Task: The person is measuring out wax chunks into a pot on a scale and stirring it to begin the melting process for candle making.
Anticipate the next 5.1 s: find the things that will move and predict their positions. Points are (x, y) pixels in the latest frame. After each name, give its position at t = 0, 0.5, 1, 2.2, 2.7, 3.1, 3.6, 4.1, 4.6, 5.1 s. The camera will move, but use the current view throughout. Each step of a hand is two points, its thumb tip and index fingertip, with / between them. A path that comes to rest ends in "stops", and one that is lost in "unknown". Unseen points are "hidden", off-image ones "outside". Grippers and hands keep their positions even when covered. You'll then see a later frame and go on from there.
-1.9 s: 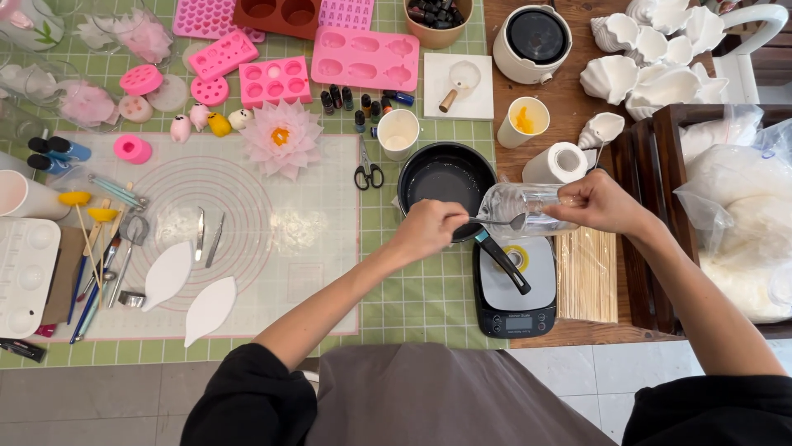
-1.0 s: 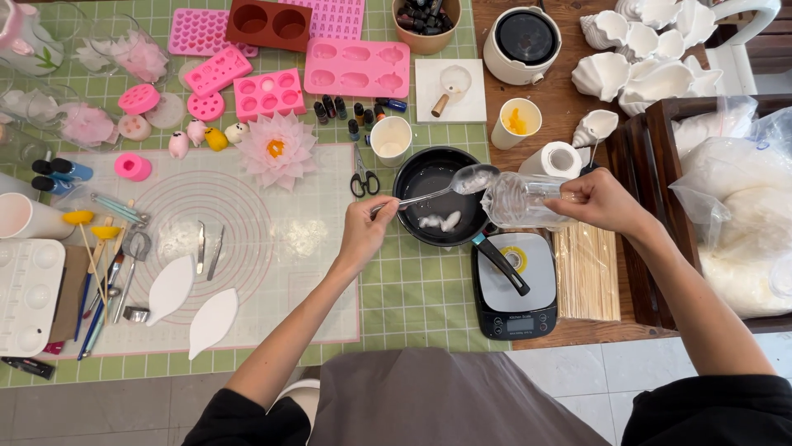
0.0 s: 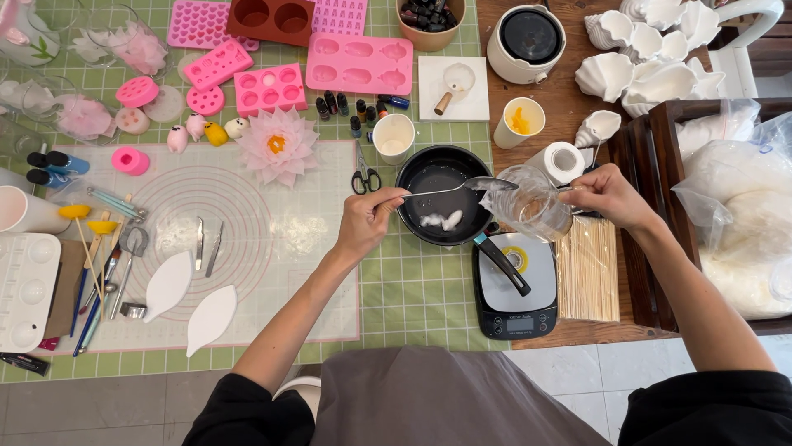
metal spoon: (455, 190) (456, 197) (417, 184) (427, 193) (428, 193) (432, 195) (414, 196) (428, 217) (445, 209) (445, 209)
clear glass pitcher: (530, 203) (530, 201) (521, 191) (515, 189) (516, 190) (519, 191) (536, 177) (593, 161) (597, 81) (545, 44)
small glass cup with wooden handle: (457, 79) (457, 79) (457, 79) (457, 79) (457, 79) (457, 79) (457, 79) (457, 79) (457, 79) (448, 108)
left hand: (396, 198)/(406, 191) (405, 201)/(410, 201) (380, 198)/(388, 204) (391, 206)/(394, 211) (390, 205)/(392, 208) (390, 206)/(394, 207) (383, 207)/(388, 216) (397, 219)/(388, 232) (438, 126)/(429, 121) (438, 124)/(429, 125)
right hand: (564, 198)/(601, 205) (559, 198)/(595, 207) (548, 193)/(576, 212) (534, 196)/(563, 212) (537, 197)/(566, 213) (537, 198)/(566, 213) (556, 183)/(559, 195) (624, 172)/(633, 205) (622, 117)/(608, 155) (555, 83)/(546, 111)

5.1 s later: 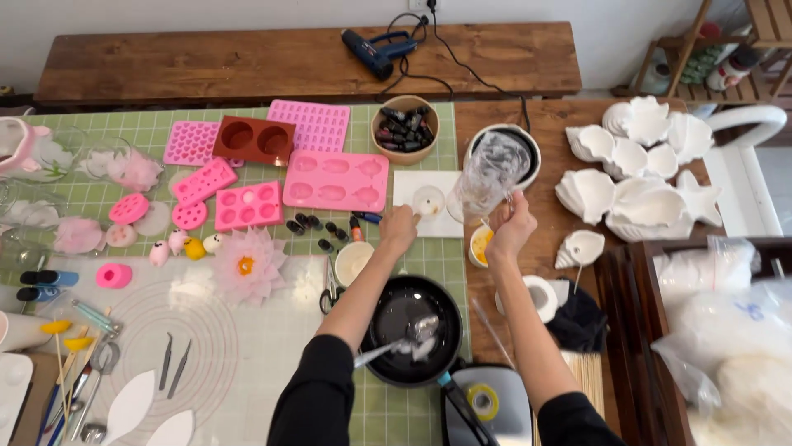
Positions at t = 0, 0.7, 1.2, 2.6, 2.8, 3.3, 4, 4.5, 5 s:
metal spoon: (397, 343) (397, 343) (397, 343) (451, 270) (485, 229) (521, 161) (517, 151) (515, 141) (515, 150)
clear glass pitcher: (490, 176) (439, 173) (431, 178) (434, 171) stops
black saucepan with teal-trimmed handle: (410, 330) (410, 330) (410, 330) (475, 276) (512, 230) (544, 155) (553, 135) (526, 128) (526, 128)
small glass cup with wooden handle: (427, 202) (371, 178) (367, 179) (408, 314) (414, 312) (408, 331) stops
left hand: (417, 217)/(409, 217) (366, 217)/(357, 216) (359, 220)/(350, 218) (394, 336)/(382, 338) (401, 335)/(387, 335) (432, 237)/(430, 235) (489, 141)/(474, 132) (505, 134)/(506, 132) (502, 151)/(506, 146)
right hand: (521, 192)/(513, 221) (460, 191)/(453, 214) (442, 219)/(455, 204) (525, 359)/(542, 391) (549, 314)/(554, 336) (559, 227)/(563, 250) (576, 211)/(566, 239) (537, 203)/(527, 207) (510, 193)/(517, 205)

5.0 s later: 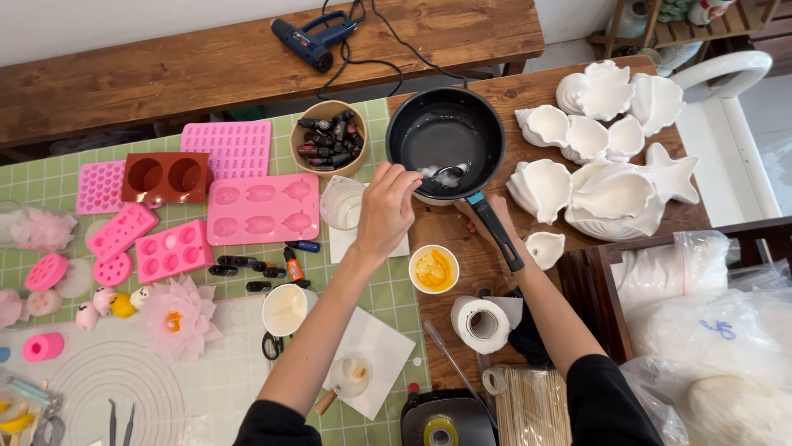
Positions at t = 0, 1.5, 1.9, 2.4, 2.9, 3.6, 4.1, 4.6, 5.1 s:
metal spoon: (433, 177) (422, 173) (422, 179) (438, 172) (392, 155) (442, 183) (441, 175) (434, 183) (411, 170)
left hand: (416, 183)/(418, 178) (407, 168)/(412, 165) (411, 166)/(414, 165) (424, 171)/(424, 171) (375, 146)/(377, 148) (429, 181)/(434, 179) (425, 175)/(426, 175) (413, 176)/(416, 176) (382, 154)/(385, 157)
right hand: (456, 204)/(466, 214) (487, 229)/(472, 237) stops

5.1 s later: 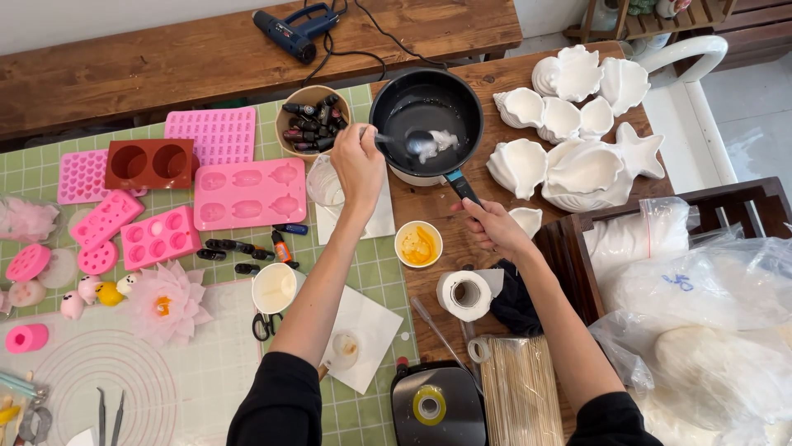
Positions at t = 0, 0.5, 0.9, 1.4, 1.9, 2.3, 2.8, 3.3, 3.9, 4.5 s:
metal spoon: (396, 140) (388, 144) (388, 145) (383, 132) (399, 137) (407, 136) (407, 138) (403, 143) (419, 141) (405, 137)
left hand: (369, 127)/(371, 130) (354, 129)/(359, 132) (354, 130)/(357, 136) (353, 123)/(357, 125) (387, 141)/(392, 140) (394, 139)/(399, 139) (396, 145)/(399, 144) (391, 149)/(394, 150) (403, 141)/(406, 141) (376, 124)/(381, 127)

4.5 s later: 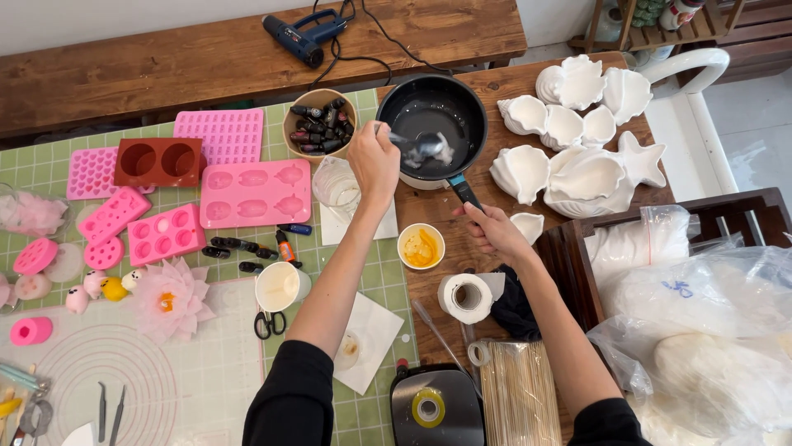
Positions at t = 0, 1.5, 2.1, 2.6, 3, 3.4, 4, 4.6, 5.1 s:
metal spoon: (410, 141) (422, 139) (411, 133) (425, 143) (421, 146) (421, 151) (410, 147) (418, 156) (393, 144)
left hand: (381, 128)/(386, 130) (411, 145)/(413, 145) (392, 138)/(394, 133) (415, 152)/(417, 152) (406, 152)/(413, 150) (410, 154)/(413, 153) (398, 151)/(401, 154) (403, 155)/(407, 154) (361, 127)/(364, 130)

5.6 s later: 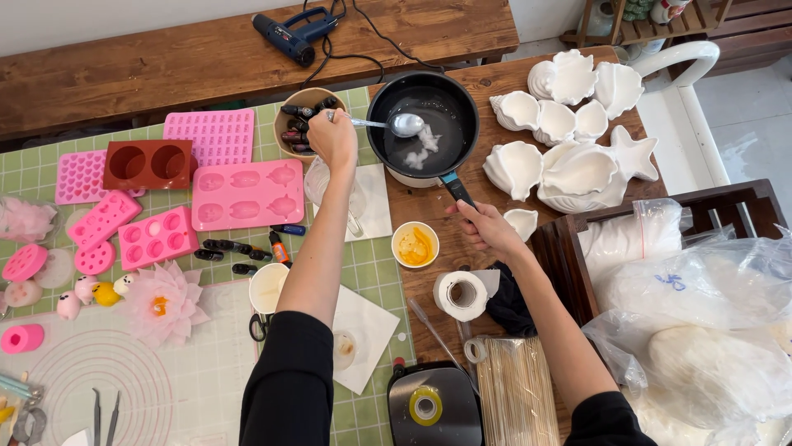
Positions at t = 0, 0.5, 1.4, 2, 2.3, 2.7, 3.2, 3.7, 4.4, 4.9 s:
metal spoon: (381, 124) (377, 123) (378, 115) (376, 126) (384, 115) (393, 132) (388, 151) (401, 150) (405, 141) (396, 152)
left hand: (337, 110)/(344, 118) (333, 115)/(338, 128) (333, 101)/(338, 107) (339, 108)/(340, 115) (365, 107)/(366, 107) (384, 133)/(383, 134) (385, 144)/(381, 147) (367, 134)/(371, 141) (389, 137)/(390, 135) (381, 142)/(384, 140)

